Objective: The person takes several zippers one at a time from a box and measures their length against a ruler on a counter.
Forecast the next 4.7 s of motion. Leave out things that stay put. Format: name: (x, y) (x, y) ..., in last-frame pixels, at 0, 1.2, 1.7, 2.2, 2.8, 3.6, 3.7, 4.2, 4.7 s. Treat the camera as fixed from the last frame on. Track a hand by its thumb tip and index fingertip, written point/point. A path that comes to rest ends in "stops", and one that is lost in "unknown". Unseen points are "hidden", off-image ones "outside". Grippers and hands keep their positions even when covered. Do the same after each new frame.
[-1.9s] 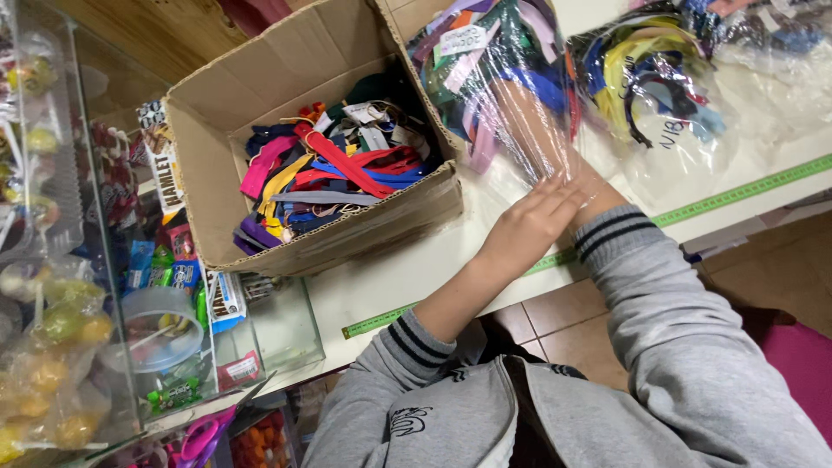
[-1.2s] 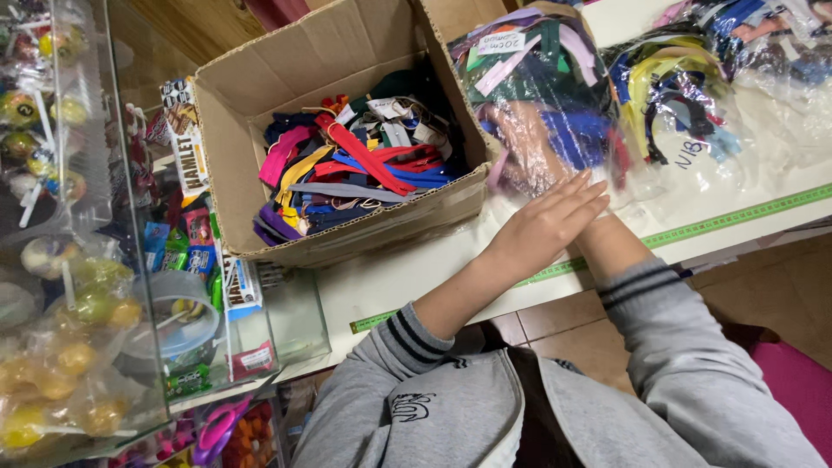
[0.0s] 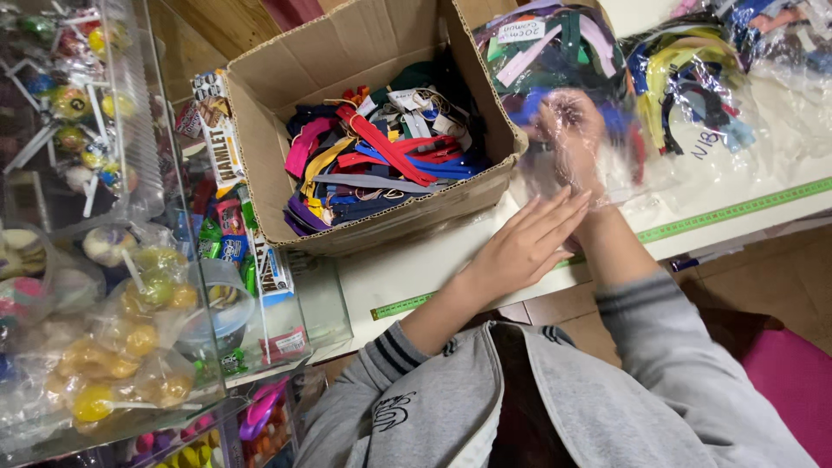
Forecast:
red zipper: (385, 147) (385, 147) (385, 147) (385, 147) (385, 147) (357, 121) (358, 109) (411, 304) (461, 376)
pink zipper: (533, 130) (538, 158) (520, 93) (520, 93) hidden hidden hidden hidden hidden
left hand: (572, 251)/(587, 207) (566, 251)/(577, 206) (561, 247)/(574, 201) (565, 239)/(575, 192) (327, 169)/(317, 151) (341, 175)/(305, 149) (365, 193)/(294, 152) (387, 332)/(376, 323) (385, 347)/(378, 347)
right hand: (539, 110)/(547, 94) (572, 195)/(577, 158) (544, 32)/outside (548, 86)/(567, 35) (415, 151)/(411, 146) (357, 128)/(345, 112) (348, 108)/(335, 87) (411, 289)/(406, 305) (407, 329)/(409, 343)

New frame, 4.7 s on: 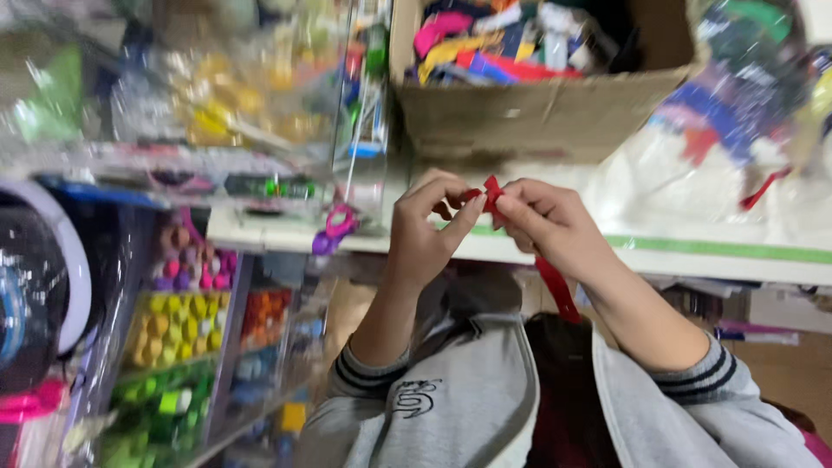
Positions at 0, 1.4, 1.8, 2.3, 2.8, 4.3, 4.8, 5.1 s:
red zipper: (542, 260) (505, 244) (489, 232) (475, 220) (484, 219) (494, 220) stops
left hand: (482, 198)/(472, 199) (404, 238)/(409, 219) (415, 248)/(411, 209) (415, 249)/(428, 213) (416, 255)/(430, 214) (418, 250)/(423, 210) (419, 254)/(422, 214) (419, 250)/(416, 212)
right hand: (501, 199)/(496, 215) (453, 222)/(456, 227) (441, 217)/(444, 223) (450, 220)/(471, 223) (527, 216)/(558, 236) (556, 225)/(574, 229) (553, 224)/(577, 227) (551, 221)/(575, 228)

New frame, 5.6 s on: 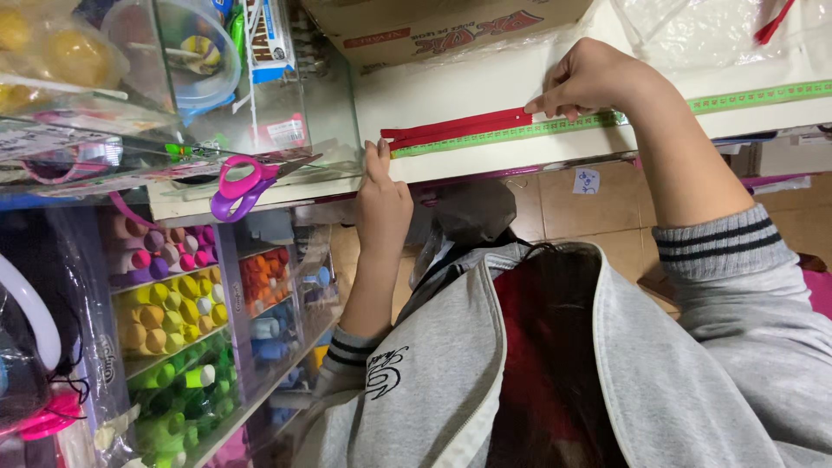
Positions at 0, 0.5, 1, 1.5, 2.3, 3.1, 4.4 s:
red zipper: (456, 127) (455, 127) (454, 128) (455, 123) (574, 100) outside outside
left hand: (386, 184)/(368, 143) (386, 178)/(376, 143) (384, 176)/(375, 144) (403, 182)/(354, 133) (531, 133)/(490, 82) outside outside
right hand: (528, 115)/(555, 117) (526, 110)/(554, 117) (529, 110)/(552, 117) (525, 98)/(541, 106) (591, 146)/(600, 138) outside outside

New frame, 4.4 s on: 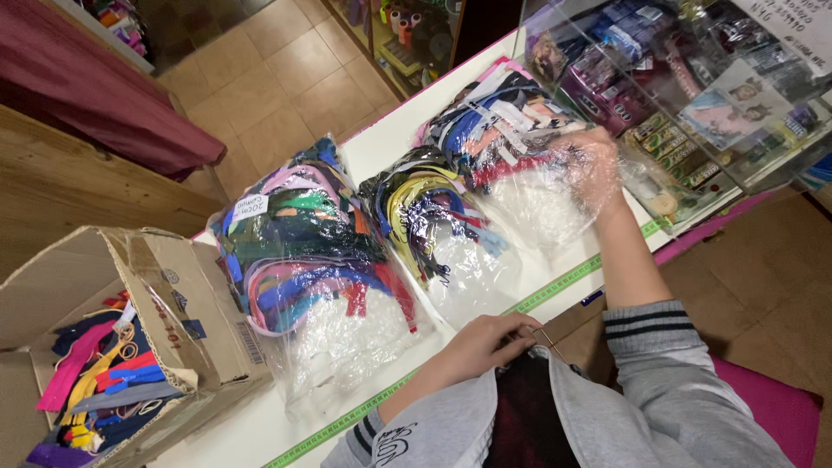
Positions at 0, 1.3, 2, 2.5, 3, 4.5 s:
grey zipper: (127, 395) (127, 395) (127, 395) (127, 395) outside outside
left hand: (529, 343)/(541, 329) outside outside outside outside outside
right hand: (558, 148)/(550, 145) outside outside (174, 400)/(182, 391) outside outside

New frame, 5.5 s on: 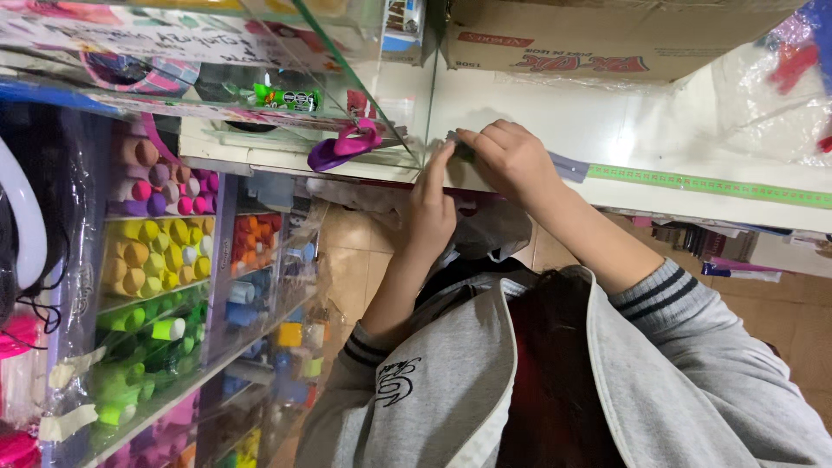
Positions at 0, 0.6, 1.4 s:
grey zipper: (517, 155) (521, 154) (536, 146)
left hand: (438, 193)/(450, 145) (448, 188)/(465, 148) (454, 191)/(475, 149)
right hand: (480, 140)/(462, 136) (609, 149)/(616, 132) (612, 161)/(626, 140)

